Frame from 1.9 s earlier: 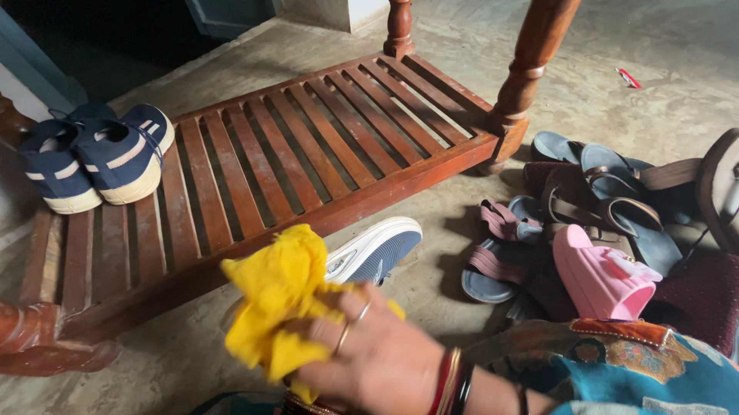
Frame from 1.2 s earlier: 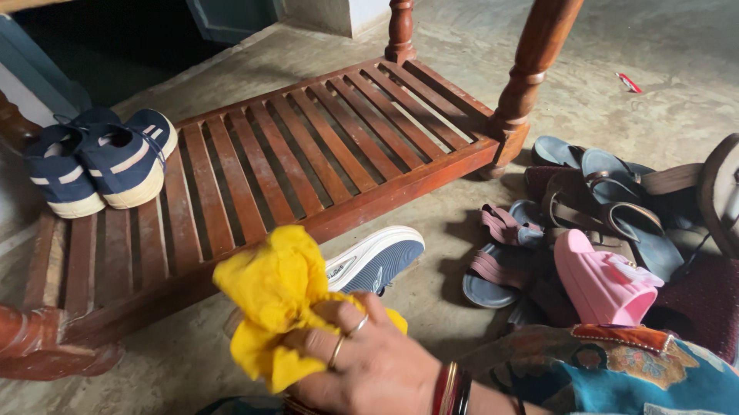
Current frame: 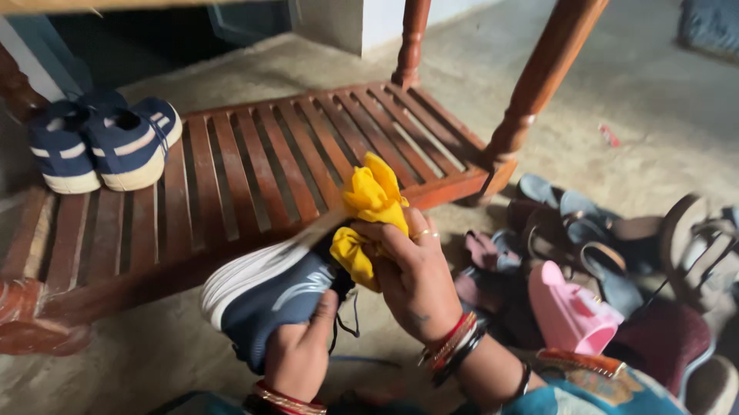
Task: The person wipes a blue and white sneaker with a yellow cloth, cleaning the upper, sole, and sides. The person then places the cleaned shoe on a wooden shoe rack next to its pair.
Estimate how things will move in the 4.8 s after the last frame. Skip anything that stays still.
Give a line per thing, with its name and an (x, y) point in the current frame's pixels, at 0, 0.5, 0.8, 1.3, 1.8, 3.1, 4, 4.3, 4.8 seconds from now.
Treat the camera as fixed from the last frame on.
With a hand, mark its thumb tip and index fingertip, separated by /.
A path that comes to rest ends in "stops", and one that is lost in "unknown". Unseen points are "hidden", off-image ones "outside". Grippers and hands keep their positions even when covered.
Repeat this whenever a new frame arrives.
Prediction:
blue knit sneaker with white sole: (291, 284) (253, 212) (286, 219) (406, 234) (375, 154) (335, 290) (326, 291) stops
yellow cloth: (369, 217) (315, 235) (392, 316) (468, 384) (463, 358) (359, 265) (355, 257) (341, 258) (324, 266)
left hand: (326, 289)/(327, 293) (207, 269)/(255, 232) (225, 269)/(267, 234) (302, 251)/(369, 239) (384, 367)/(274, 258) (318, 305)/(317, 311) (318, 309)/(300, 301) (311, 307)/(305, 303) (313, 305)/(308, 305)
right hand: (379, 260)/(362, 218) (334, 306)/(330, 258) (386, 358)/(375, 254) (445, 355)/(407, 253) (478, 269)/(413, 206) (376, 287)/(363, 257) (367, 288)/(355, 252) (369, 293)/(359, 256) (355, 307)/(335, 272)

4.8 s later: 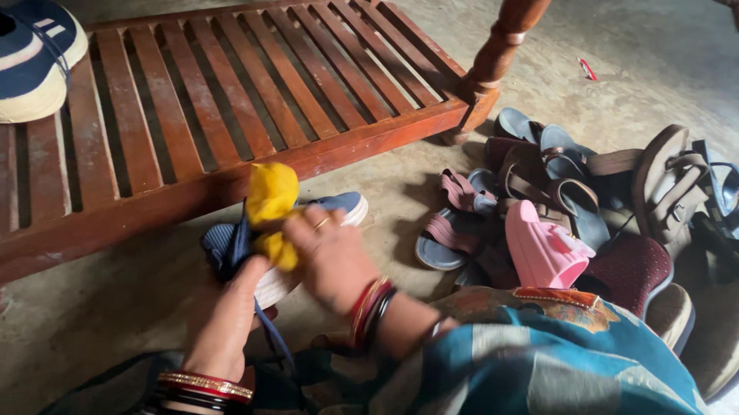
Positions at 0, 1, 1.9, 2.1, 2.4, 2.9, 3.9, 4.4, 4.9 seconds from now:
blue knit sneaker with white sole: (275, 244) (277, 237) (270, 232) (284, 233) (275, 226) (267, 236) (286, 234) (281, 232) (267, 238)
yellow cloth: (274, 212) (323, 193) (269, 205) (331, 186) (253, 218) (279, 213) (329, 181) (308, 180) (256, 201)
right hand: (311, 256)/(287, 219) (328, 245)/(316, 199) (310, 251)/(291, 219) (356, 232)/(341, 197) (297, 265)/(275, 239) (305, 252)/(287, 223) (335, 216)/(335, 196) (322, 224)/(316, 193) (299, 247)/(279, 221)

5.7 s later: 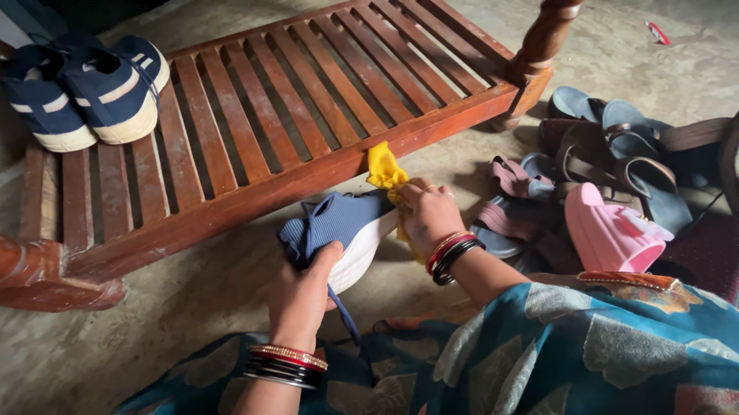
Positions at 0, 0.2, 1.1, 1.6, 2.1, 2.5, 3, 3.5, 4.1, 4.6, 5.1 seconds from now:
blue knit sneaker with white sole: (350, 228) (330, 229) (333, 233) (336, 225) (332, 226) (339, 226) (333, 231) (334, 236) (337, 229) (336, 224) (340, 222)
yellow cloth: (388, 174) (338, 190) (317, 184) (329, 195) (351, 183) (369, 192) (338, 198) (319, 203) (337, 190) (301, 202) (313, 206)
right hand: (397, 207)/(389, 193) (358, 239)/(338, 220) (356, 237)/(338, 209) (349, 258)/(326, 233) (365, 232)/(345, 208) (395, 211)/(378, 190) (378, 221)/(360, 201) (367, 238)/(350, 215) (378, 229)/(363, 205) (354, 249)/(336, 227) (357, 248)/(342, 234)

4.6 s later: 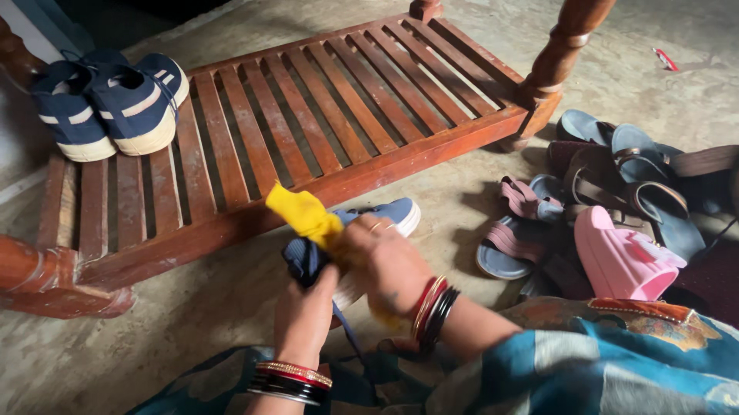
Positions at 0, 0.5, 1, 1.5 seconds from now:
yellow cloth: (311, 218) (323, 222) (348, 211) (367, 206)
right hand: (362, 265)/(344, 244) (364, 264)/(350, 251) (378, 253)/(358, 238) (392, 238)/(376, 219)

